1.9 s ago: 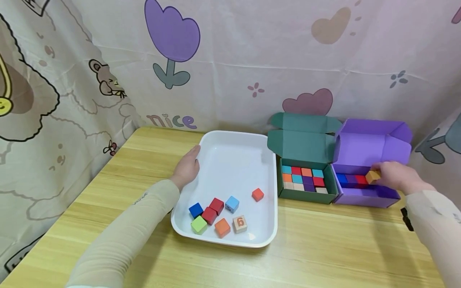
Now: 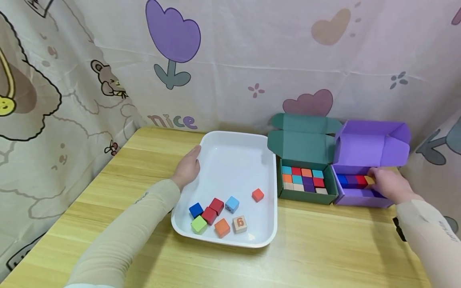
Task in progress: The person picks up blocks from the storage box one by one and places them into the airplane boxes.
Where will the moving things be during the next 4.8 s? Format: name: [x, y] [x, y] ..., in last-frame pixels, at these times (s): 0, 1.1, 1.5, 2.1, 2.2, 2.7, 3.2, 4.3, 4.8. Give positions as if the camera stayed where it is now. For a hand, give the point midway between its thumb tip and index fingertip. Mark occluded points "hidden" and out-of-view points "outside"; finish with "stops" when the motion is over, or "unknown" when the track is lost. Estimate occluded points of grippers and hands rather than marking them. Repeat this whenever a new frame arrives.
right hand: [368, 186] [369, 160] [341, 149] [290, 140] [282, 140] [242, 150] [214, 174] [210, 208] [212, 203]

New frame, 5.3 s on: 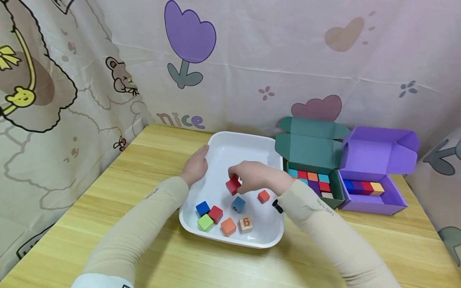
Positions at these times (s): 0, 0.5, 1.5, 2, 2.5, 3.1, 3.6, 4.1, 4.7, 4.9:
red block: [233, 186] [256, 176] [320, 169] [345, 174] [360, 182] [359, 189] [356, 191] stops
right hand: [229, 190] [253, 180] [319, 172] [345, 179] [359, 186] [359, 192] [355, 194] stops

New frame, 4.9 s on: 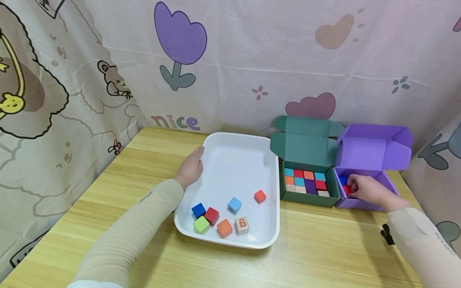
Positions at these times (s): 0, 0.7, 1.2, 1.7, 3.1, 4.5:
light blue block: [234, 206] [234, 206] [234, 206] [234, 206] [233, 205] [236, 178]
right hand: [348, 194] [350, 183] [314, 157] [253, 147] [230, 208] [231, 181]

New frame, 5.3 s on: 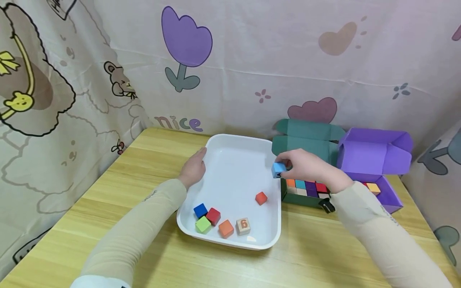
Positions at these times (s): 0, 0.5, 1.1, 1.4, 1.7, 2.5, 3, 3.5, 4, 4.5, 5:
light blue block: [279, 170] [313, 167] [348, 178] [359, 185] [364, 190] [360, 194] [359, 194] stops
right hand: [275, 171] [311, 171] [346, 181] [358, 187] [363, 192] [360, 196] [359, 196] [358, 196] [360, 197] [360, 197] [346, 167]

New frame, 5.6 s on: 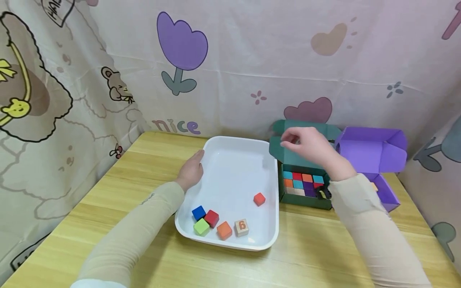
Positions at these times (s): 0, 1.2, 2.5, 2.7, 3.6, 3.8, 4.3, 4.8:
red block: [211, 218] [211, 218] [215, 207] [219, 200] [242, 182] [251, 177] [278, 171] [322, 168]
right hand: [279, 145] [209, 200] [211, 210] [214, 204] [240, 184] [249, 181] [276, 174] [320, 172]

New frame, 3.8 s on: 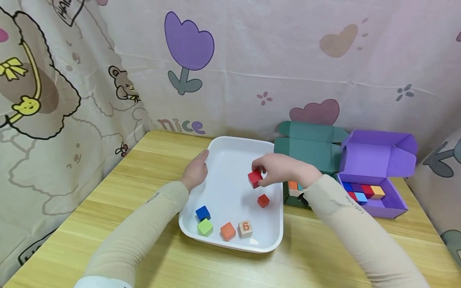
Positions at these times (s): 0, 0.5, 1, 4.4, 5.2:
red block: [255, 178] [283, 173] [328, 171] [371, 196] hidden
right hand: [253, 182] [281, 176] [326, 174] [375, 196] [311, 152]

